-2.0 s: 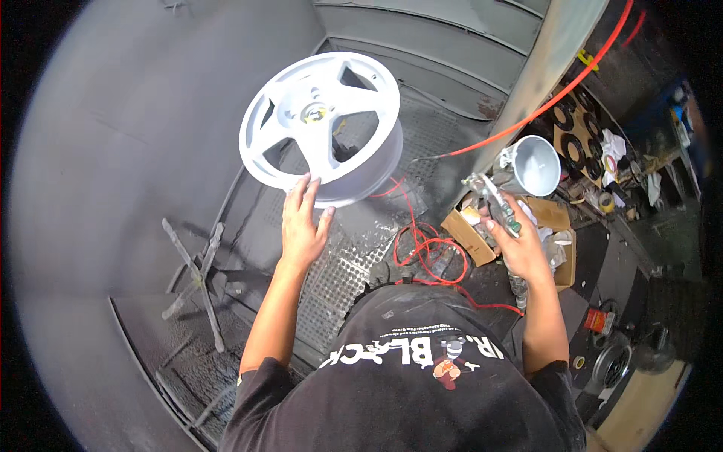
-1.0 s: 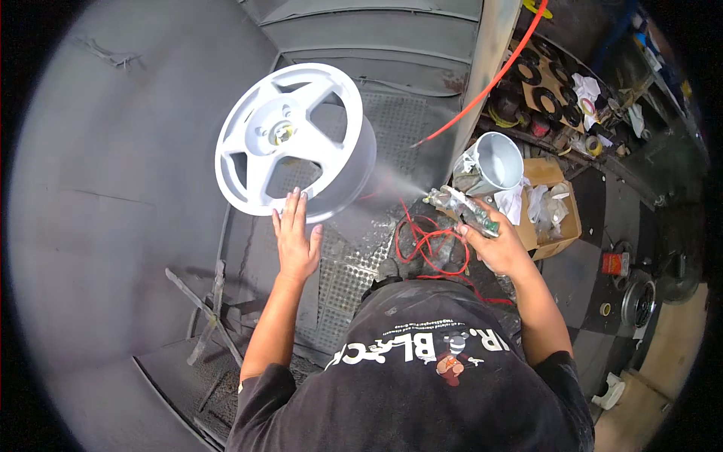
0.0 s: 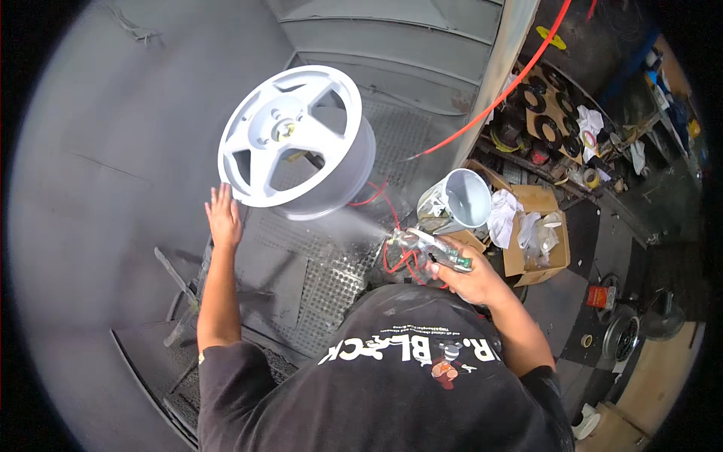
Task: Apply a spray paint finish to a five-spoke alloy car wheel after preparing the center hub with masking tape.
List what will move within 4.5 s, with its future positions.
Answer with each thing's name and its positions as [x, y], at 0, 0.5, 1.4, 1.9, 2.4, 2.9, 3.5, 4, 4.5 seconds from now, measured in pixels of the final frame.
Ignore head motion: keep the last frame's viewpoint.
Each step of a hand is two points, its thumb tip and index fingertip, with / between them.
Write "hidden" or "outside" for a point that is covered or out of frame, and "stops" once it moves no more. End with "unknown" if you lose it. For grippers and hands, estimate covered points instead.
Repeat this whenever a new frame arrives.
white five-spoke alloy wheel: [294, 137] [290, 141] [257, 123] [239, 111] [247, 112] [256, 120] [256, 120] [268, 123] [266, 119]
metal spray gun with paint cup: [438, 232] [479, 202] [407, 108] [420, 80] [419, 67] [391, 73] [420, 87] [399, 87] [407, 91]
left hand: [232, 202]/[227, 184] [316, 209]/[292, 186] [313, 236]/[338, 234] [304, 225]/[331, 221] [302, 226]/[328, 220] [282, 226]/[304, 222] [288, 231]/[309, 224] [274, 220]/[291, 217] [281, 224]/[298, 220]
right hand: [433, 272]/[429, 248] [470, 235]/[472, 208] [397, 154]/[393, 135] [407, 113]/[412, 106] [415, 99]/[416, 86] [390, 111]/[385, 97] [409, 120]/[414, 101] [385, 126]/[386, 112] [395, 128]/[395, 115]

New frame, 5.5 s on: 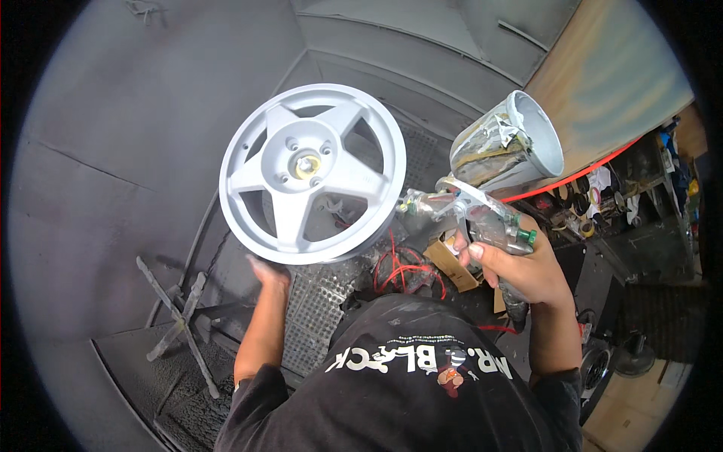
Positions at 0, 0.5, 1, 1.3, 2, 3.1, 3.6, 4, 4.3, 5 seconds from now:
metal spray gun with paint cup: [486, 198] [503, 188] [485, 199] [445, 246] [446, 250] [459, 230] [432, 246] [451, 239] [474, 227] [475, 256]
left hand: [248, 252]/[265, 238] [282, 259]/[302, 255] [285, 258]/[299, 254] [278, 258]/[291, 253] [326, 260]/[335, 254] [351, 260]/[355, 256] [324, 263]/[329, 257] [293, 255]/[298, 250] [325, 260]/[329, 256] [323, 262]/[322, 260]
right hand: [473, 247]/[463, 225] [485, 226]/[485, 197] [470, 252]/[462, 220] [445, 296]/[429, 258] [448, 298]/[431, 254] [461, 282]/[446, 242] [437, 296]/[416, 257] [450, 289]/[439, 248] [463, 274]/[463, 231] [478, 299]/[465, 269]

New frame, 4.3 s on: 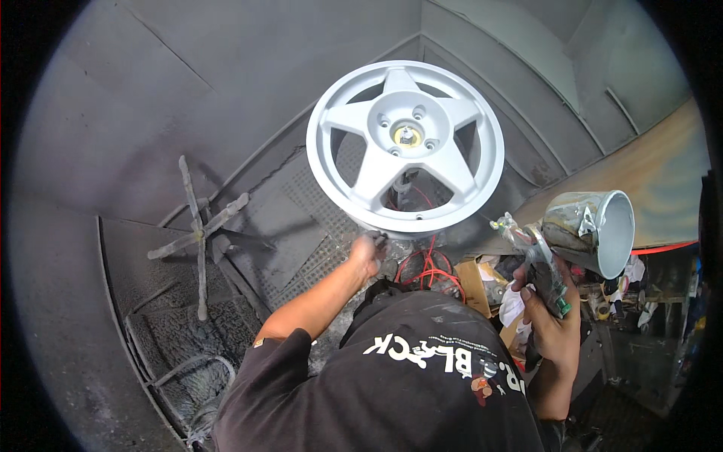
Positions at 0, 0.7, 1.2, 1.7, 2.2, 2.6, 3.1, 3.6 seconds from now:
white five-spoke alloy wheel: [406, 145] [415, 144] [419, 146] [419, 146] [407, 133] [415, 128] [407, 141] [404, 141]
metal spray gun with paint cup: [548, 252] [532, 280] [529, 288] [563, 214] [559, 145] [562, 130] [562, 143] [513, 182]
left hand: [374, 232]/[380, 230] [372, 233]/[370, 231] [405, 313]/[405, 310] [332, 222]/[340, 228] [324, 172]/[333, 173] [335, 191]/[345, 191] [405, 244]/[413, 245] [381, 241]/[391, 237]
right hand: [525, 290]/[536, 252] [521, 319]/[517, 288] [515, 318]/[514, 293] [549, 255]/[540, 217] [546, 190]/[543, 158] [555, 176]/[551, 138] [556, 193]/[546, 154] [521, 231]/[503, 196]

